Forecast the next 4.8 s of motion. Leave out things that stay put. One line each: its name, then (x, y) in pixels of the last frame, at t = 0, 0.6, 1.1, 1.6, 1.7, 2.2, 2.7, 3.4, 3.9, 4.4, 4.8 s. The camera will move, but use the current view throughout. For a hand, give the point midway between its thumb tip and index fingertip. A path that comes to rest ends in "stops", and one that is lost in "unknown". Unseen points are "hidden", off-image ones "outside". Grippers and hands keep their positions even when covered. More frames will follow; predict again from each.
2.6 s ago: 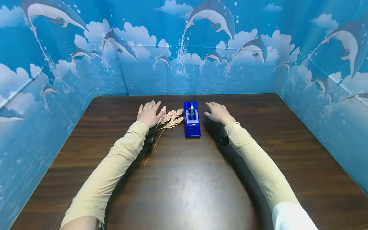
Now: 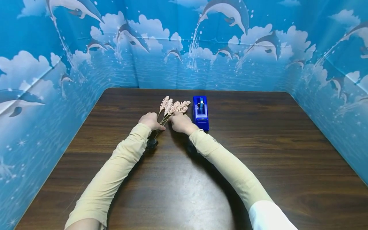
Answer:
bunch of pale pink artificial flowers: (166, 117) (163, 117) (166, 107) (168, 91) (168, 90) (166, 95) (166, 111) (165, 125) (167, 127) stops
left hand: (156, 125) (156, 126) (162, 117) (168, 102) (168, 101) (175, 105) (190, 115) (193, 128) (196, 127) stops
right hand: (167, 123) (162, 123) (163, 115) (167, 109) (168, 111) (179, 115) (197, 120) (206, 123) (204, 116) (200, 116) (199, 114)

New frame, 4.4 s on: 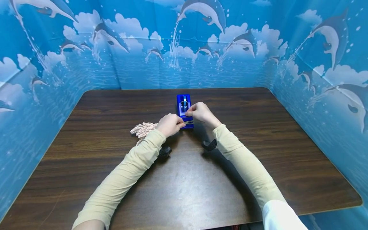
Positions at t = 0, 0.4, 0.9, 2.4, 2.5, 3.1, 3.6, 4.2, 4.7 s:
bunch of pale pink artificial flowers: (149, 129) (151, 130) (154, 129) (157, 123) (157, 123) (148, 129) (147, 132) stops
left hand: (181, 126) (181, 125) (183, 123) (184, 116) (184, 117) (181, 125) (183, 129) stops
right hand: (183, 115) (182, 112) (185, 113) (187, 124) (188, 126) (185, 126) (186, 126) stops

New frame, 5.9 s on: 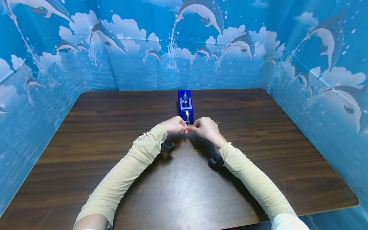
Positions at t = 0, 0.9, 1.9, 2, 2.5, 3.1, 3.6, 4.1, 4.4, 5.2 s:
bunch of pale pink artificial flowers: (144, 135) (146, 132) (155, 125) (154, 123) (151, 128) (151, 128) (151, 132) (152, 131) (151, 133) (147, 136)
left hand: (182, 131) (182, 129) (182, 129) (181, 129) (182, 125) (180, 123) (182, 126) (181, 134) stops

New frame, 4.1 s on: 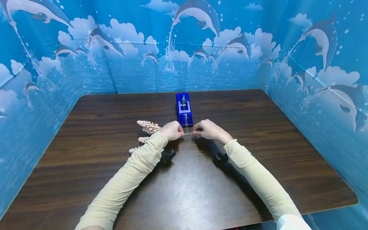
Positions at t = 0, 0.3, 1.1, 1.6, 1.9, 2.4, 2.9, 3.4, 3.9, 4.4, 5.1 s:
bunch of pale pink artificial flowers: (151, 132) (149, 134) (145, 138) (147, 135) (148, 134) (149, 131) (148, 131) (148, 135) (149, 135) stops

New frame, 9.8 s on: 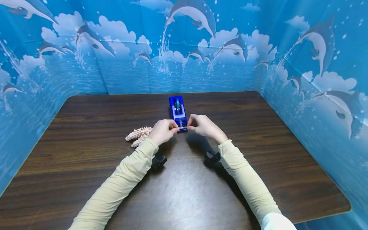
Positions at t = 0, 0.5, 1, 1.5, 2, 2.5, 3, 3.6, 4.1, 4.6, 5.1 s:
left hand: (174, 129) (171, 132) (171, 132) (169, 131) (171, 129) (171, 130) (171, 129) (171, 129) (170, 129) (170, 129) (171, 136)

